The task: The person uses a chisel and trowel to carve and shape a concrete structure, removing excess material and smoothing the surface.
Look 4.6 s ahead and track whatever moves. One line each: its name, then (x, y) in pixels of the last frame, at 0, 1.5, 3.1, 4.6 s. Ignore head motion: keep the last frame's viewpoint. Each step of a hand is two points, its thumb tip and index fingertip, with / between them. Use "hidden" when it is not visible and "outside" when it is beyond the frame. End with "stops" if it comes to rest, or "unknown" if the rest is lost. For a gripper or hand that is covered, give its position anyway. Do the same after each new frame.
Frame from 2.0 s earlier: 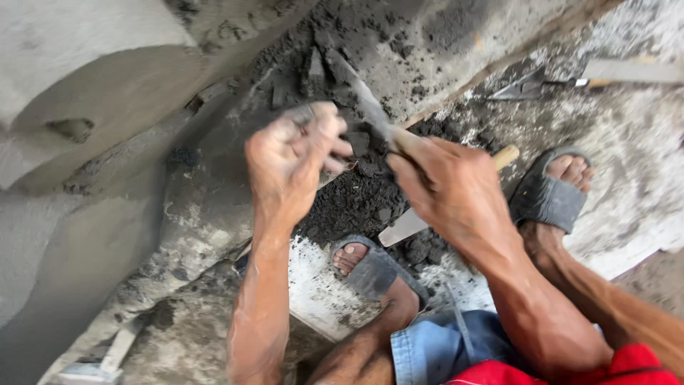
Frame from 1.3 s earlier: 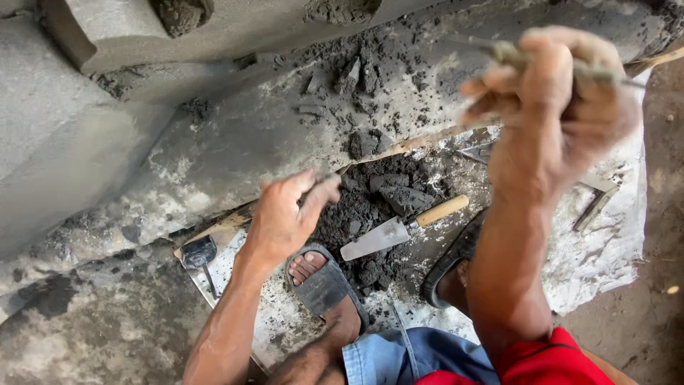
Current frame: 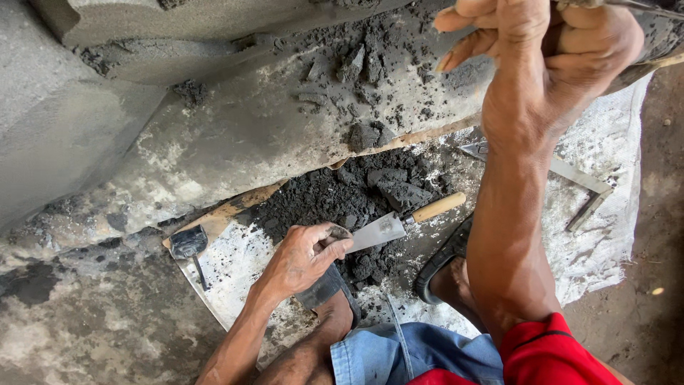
double-ended metal carving knife: (604, 3) (590, 3) (459, 19) (541, 139)
left hand: (350, 243)/(350, 247) (356, 248)/(355, 253) (354, 252)/(354, 259) (546, 95)/(530, 109)
right hand: (512, 3)/(480, 4) outside/(498, 13) (393, 2)/outside (537, 166)/(529, 134)

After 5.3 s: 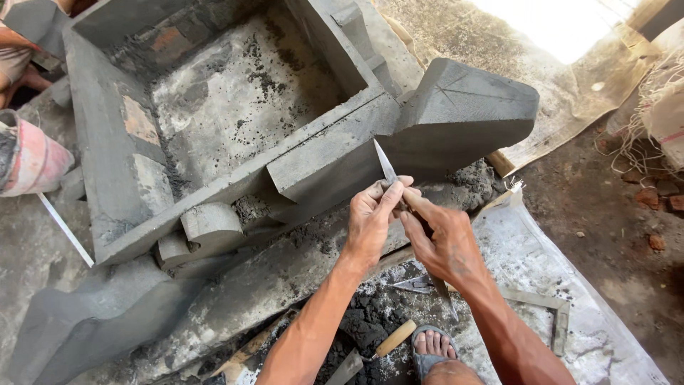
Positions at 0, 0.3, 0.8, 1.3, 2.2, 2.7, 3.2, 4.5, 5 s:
double-ended metal carving knife: (413, 219) (405, 207) (414, 192) (444, 173) (404, 165) (400, 164) (403, 179) (397, 167) (398, 172)
left hand: (399, 188)/(409, 181) (397, 189)/(408, 183) (410, 176)/(420, 177) (438, 152)/(439, 170) (407, 150)/(417, 161) (402, 149)/(410, 158) (402, 162)/(406, 172) (397, 150)/(406, 159) (398, 155)/(409, 164)
right hand: (404, 216)/(399, 195) (403, 217)/(399, 194) (409, 195)/(413, 167) (443, 164)/(445, 135) (400, 161)/(405, 139) (391, 161)/(400, 141) (391, 181)/(398, 170) (387, 165)/(395, 153) (390, 173)/(397, 153)

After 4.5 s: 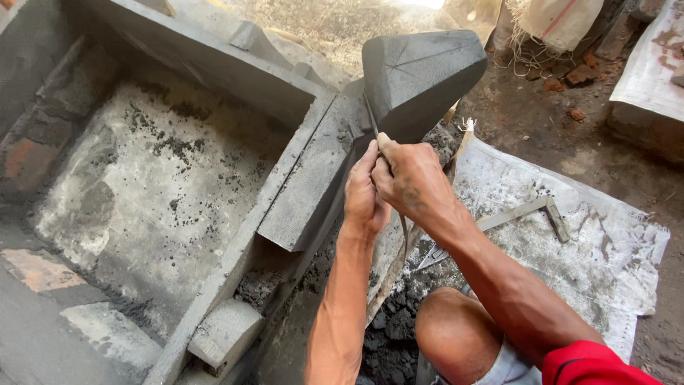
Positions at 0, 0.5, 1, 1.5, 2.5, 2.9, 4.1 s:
double-ended metal carving knife: (387, 160) (394, 165) (389, 156) (424, 193) (407, 177) (438, 219) (410, 187)
left hand: (376, 144)/(390, 149) (382, 149)/(397, 152) (377, 140)/(392, 144) (383, 163)/(410, 159) (390, 157)/(408, 154) (360, 161)/(388, 159) (399, 172)/(413, 166)
right hand: (381, 163)/(378, 149) (392, 169)/(384, 147) (384, 157)/(379, 139) (432, 221)/(417, 186) (404, 192)/(397, 170) (447, 238)/(436, 229) (416, 206)/(406, 176)

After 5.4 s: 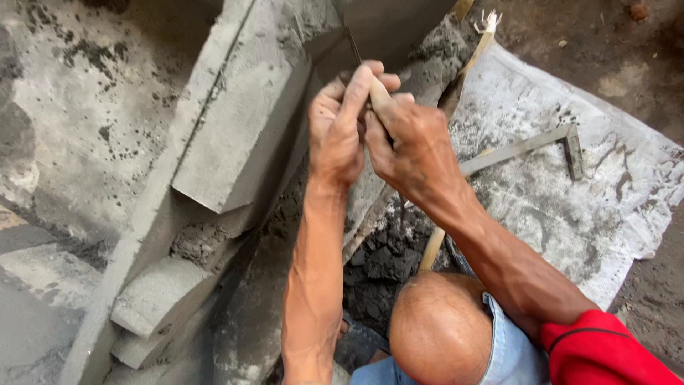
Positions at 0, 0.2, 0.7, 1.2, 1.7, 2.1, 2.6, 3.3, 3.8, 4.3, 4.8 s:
double-ended metal carving knife: (373, 107) (375, 112) (362, 112) (358, 115) (354, 120) (439, 168) (344, 137) (349, 122) (357, 105) (580, 7) outside
left hand: (364, 73)/(382, 68) (363, 76)/(378, 71) (350, 75)/(360, 68) (341, 75)/(351, 72) (330, 87)/(337, 79) (358, 122)/(377, 123) (319, 131)/(314, 109) (312, 101)/(315, 95) (332, 84)/(330, 84) (424, 157)/(415, 146) (352, 181)/(353, 165)
right hand: (372, 113)/(364, 77) (370, 114)/(375, 127) (361, 111)/(347, 78) (358, 111)/(340, 77) (351, 121)/(334, 98) (444, 179)/(419, 161) (350, 148)/(336, 148) (347, 116)/(319, 105) (357, 95)/(330, 85) (510, 81)/(509, 50) outside

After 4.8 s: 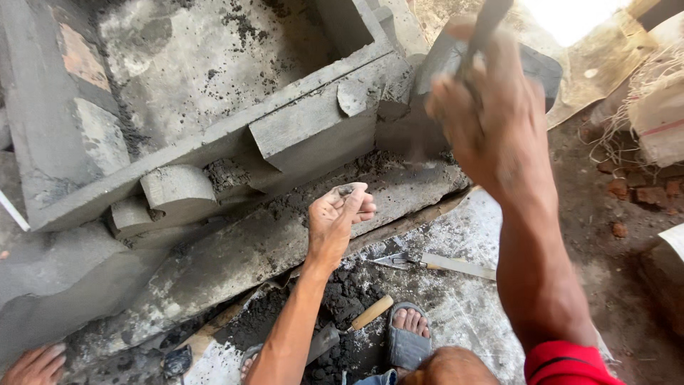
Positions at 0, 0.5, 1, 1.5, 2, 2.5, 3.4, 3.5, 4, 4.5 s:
double-ended metal carving knife: (470, 59) (395, 142) (387, 146) (429, 212) (387, 34) (392, 45) (405, 55) (406, 59) (415, 76) (413, 49)
left hand: (361, 193)/(367, 187) (389, 134)/(400, 152) (382, 131)/(389, 143) (385, 211)/(391, 218) (381, 250)/(389, 252) (367, 252)/(377, 247) (369, 248)/(377, 249) (368, 248)/(376, 250) (359, 245)/(368, 244) (367, 256)/(375, 252)
right hand: (442, 80)/(445, 63) (390, 149)/(390, 128) (383, 149)/(384, 147) (419, 214)/(421, 199) (403, 22)/(387, 27) (416, 60)/(387, 40) (441, 42)/(429, 55) (438, 46)/(422, 57) (433, 63)/(422, 65) (446, 51)/(437, 60)

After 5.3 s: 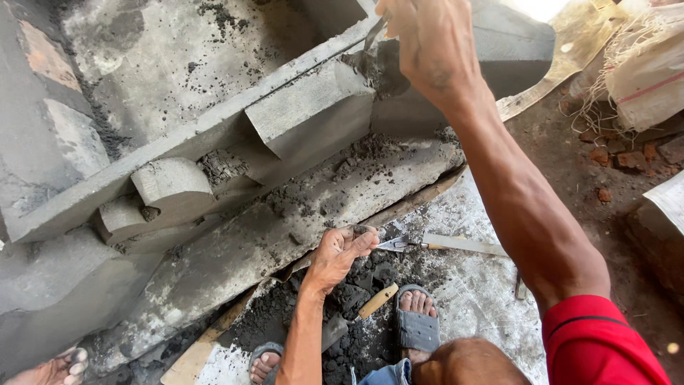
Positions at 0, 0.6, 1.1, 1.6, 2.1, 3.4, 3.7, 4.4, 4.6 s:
double-ended metal carving knife: (385, 19) (405, 21) (414, 22) (421, 28) (424, 31) (431, 190) (446, 200) (441, 187) (427, 194)
left hand: (373, 237)/(378, 239) (372, 239)/(377, 242) (365, 238)/(372, 233) (366, 238)/(373, 234) (369, 238)/(376, 238) outside (273, 284)/(280, 282) (412, 160)/(423, 162) (383, 139)/(403, 146)
right hand: (415, 4)/(386, 3) (412, 9)/(399, 3) (417, 18)/(401, 12) (426, 22)/(401, 24) (423, 25)/(403, 28) (412, 185)/(423, 205) (442, 210)/(449, 208) (447, 206)/(431, 185) (433, 201)/(418, 178)

